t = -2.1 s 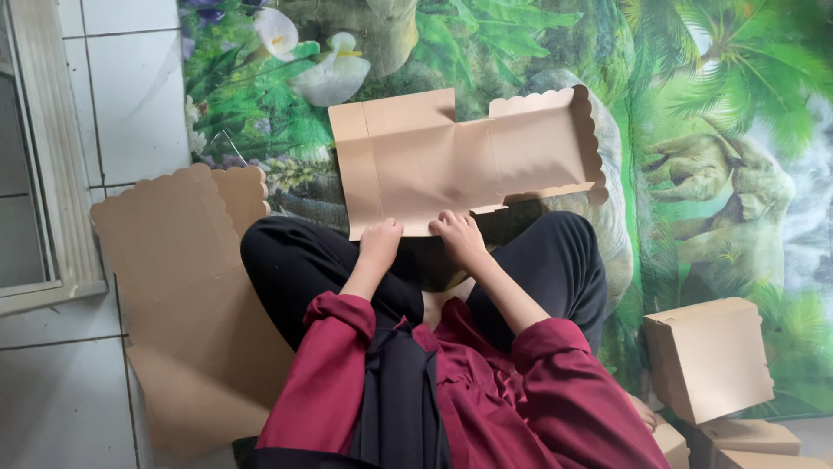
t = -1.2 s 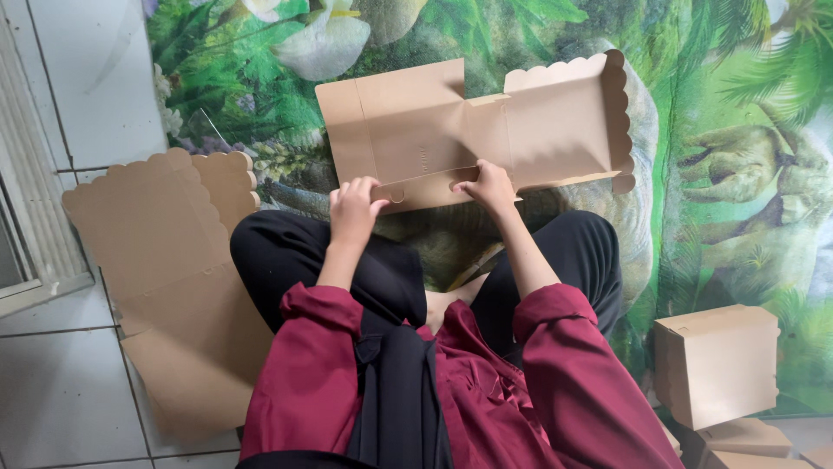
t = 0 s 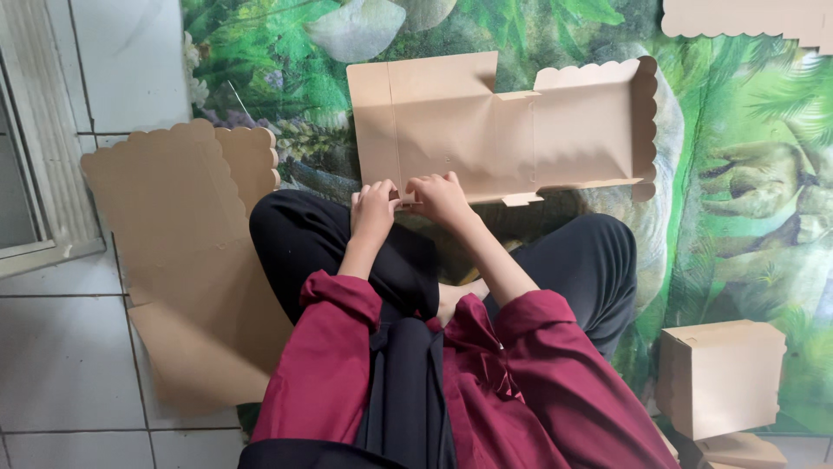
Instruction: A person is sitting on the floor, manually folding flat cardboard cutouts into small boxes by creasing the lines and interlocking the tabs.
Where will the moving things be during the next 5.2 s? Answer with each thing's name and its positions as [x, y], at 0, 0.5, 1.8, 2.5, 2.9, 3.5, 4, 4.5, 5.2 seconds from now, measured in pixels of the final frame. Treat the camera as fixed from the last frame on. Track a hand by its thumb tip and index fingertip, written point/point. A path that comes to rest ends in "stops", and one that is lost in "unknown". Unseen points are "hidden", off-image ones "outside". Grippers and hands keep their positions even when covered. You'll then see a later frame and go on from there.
brown scalloped cardboard box cutout: [502, 134] [502, 131] [502, 129] [505, 120] [507, 125] [507, 129] [507, 130] [507, 139] [463, 94]
left hand: [397, 202]/[393, 198] [400, 217]/[397, 210] [434, 208]/[444, 184] [411, 206]/[422, 178] [417, 220]/[419, 180] [413, 223]/[414, 181] [378, 197]/[380, 180] [423, 255]/[414, 257] [366, 258]/[361, 238]
right hand: [415, 207]/[415, 197] [454, 184]/[456, 181] [454, 209]/[447, 184] [478, 202]/[469, 180] [485, 202]/[482, 178] [491, 209]/[486, 185] [486, 216]/[471, 199] [445, 204]/[464, 197] [488, 169]/[506, 165]

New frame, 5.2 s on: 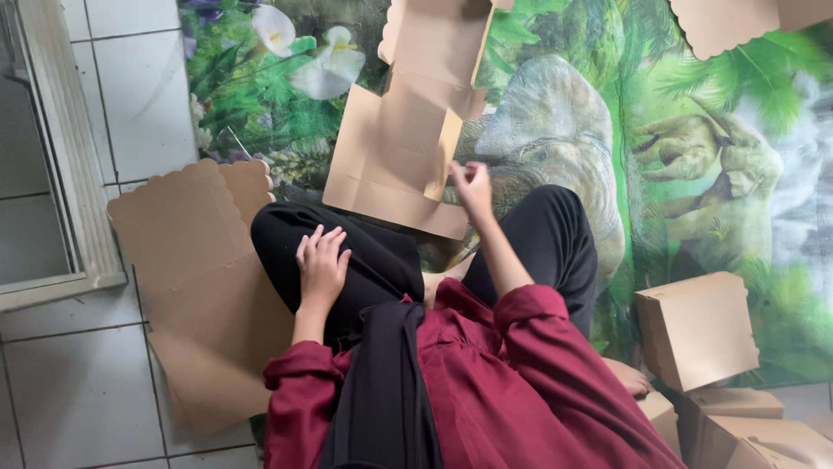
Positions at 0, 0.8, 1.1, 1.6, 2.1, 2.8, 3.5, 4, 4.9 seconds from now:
brown scalloped cardboard box cutout: [419, 111] [446, 99] [441, 97] [436, 97] [434, 93] [433, 92] [431, 87] stops
right hand: [449, 167]/[466, 164] [495, 191]/[524, 164] [492, 191]/[518, 166] [484, 188]/[481, 173] [464, 222]/[465, 176] [468, 208]/[464, 174] [468, 220]/[468, 183] [447, 203]/[458, 177] [406, 179]/[410, 165]

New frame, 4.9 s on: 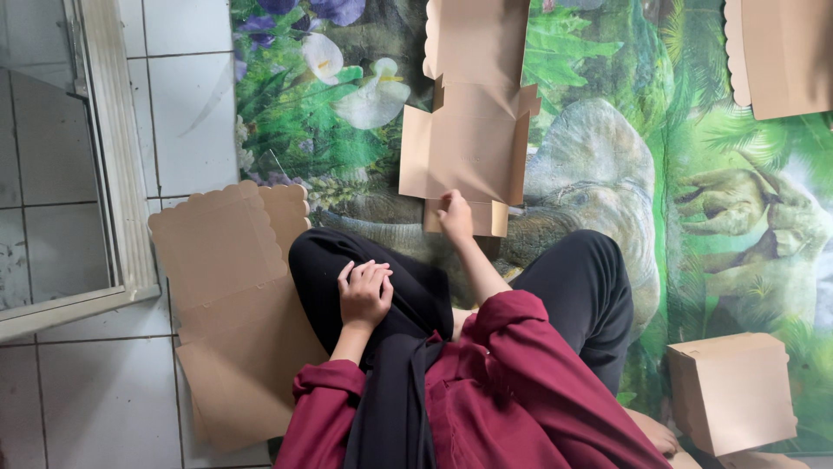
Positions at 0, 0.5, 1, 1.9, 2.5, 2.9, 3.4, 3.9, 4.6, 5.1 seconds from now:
brown scalloped cardboard box cutout: [475, 117] [475, 116] [476, 109] [476, 119] [460, 146] [461, 141] [459, 143] [457, 143] [453, 145] [462, 167]
left hand: [386, 277]/[389, 274] [386, 277]/[388, 274] [386, 278]/[388, 275] [417, 280]/[417, 278] [440, 266]/[458, 242] [421, 247]/[422, 232] [431, 234]/[439, 221] [442, 263]/[456, 235] [338, 256]/[343, 242] [424, 246]/[407, 239]
right hand: [437, 210]/[442, 197] [436, 235]/[427, 208] [482, 218]/[486, 193] [482, 223]/[474, 224] [487, 239]/[481, 223] [494, 238]/[499, 230] [488, 233]/[503, 215] [475, 263]/[462, 235] [404, 256]/[399, 243] [438, 281]/[437, 276]

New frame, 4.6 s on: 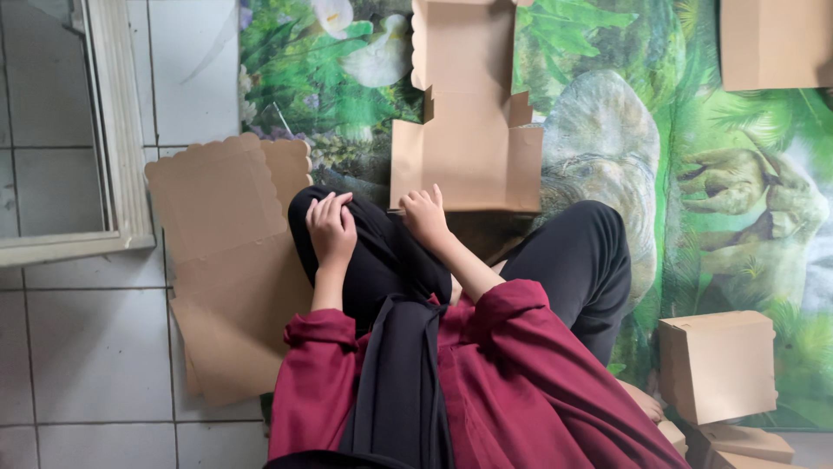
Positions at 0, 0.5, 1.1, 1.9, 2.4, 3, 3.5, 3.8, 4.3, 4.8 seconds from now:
brown scalloped cardboard box cutout: [466, 108] [474, 130] [481, 126] [472, 126] stops
left hand: [344, 210]/[351, 196] [431, 209]/[413, 202] [436, 214]/[425, 214] [440, 215]/[431, 214] [440, 218]/[432, 221] [442, 212]/[433, 212] stops
right hand: [409, 220]/[405, 206] [442, 245]/[442, 240] [472, 218]/[484, 224] [447, 232]/[448, 216] [452, 218]/[451, 212] [450, 216]/[450, 211] [442, 218]/[443, 211] stops

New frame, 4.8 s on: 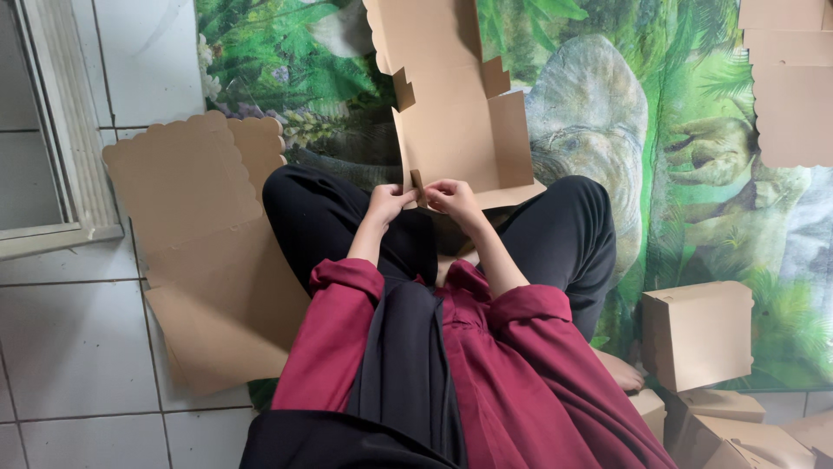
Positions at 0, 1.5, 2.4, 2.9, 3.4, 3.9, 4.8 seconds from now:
brown scalloped cardboard box cutout: [446, 99] [451, 96] [468, 92] [467, 91] [467, 92] [463, 93] [461, 96]
left hand: [424, 192]/[416, 191] [411, 188]/[396, 184] [462, 188]/[470, 174] [457, 189]/[464, 169] [458, 189]/[462, 173] [453, 190]/[455, 174] [449, 192]/[455, 176]
right hand: [426, 192]/[424, 187] [431, 195]/[430, 190] [478, 199]/[481, 191] [476, 197]/[478, 189] [474, 194]/[476, 187] [470, 194]/[469, 194] [466, 197]/[466, 200]

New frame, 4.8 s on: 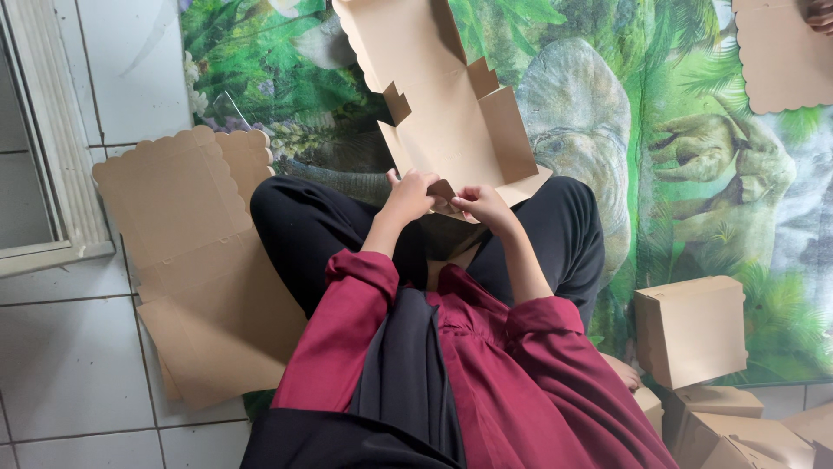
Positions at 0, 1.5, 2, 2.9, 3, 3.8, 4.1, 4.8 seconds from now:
left hand: [436, 198]/[441, 181] [409, 206]/[403, 198] [422, 196]/[414, 198] [421, 198]/[415, 195] [420, 200]/[413, 197] [404, 191]/[399, 193] [405, 182]/[398, 182] [393, 191]/[389, 189]
right hand: [452, 202]/[452, 204] [438, 196]/[437, 188] [425, 199]/[426, 190] [420, 201]/[421, 192] [420, 204]/[420, 195] [407, 198]/[407, 194] [407, 187]/[408, 183] [402, 188]/[401, 183]

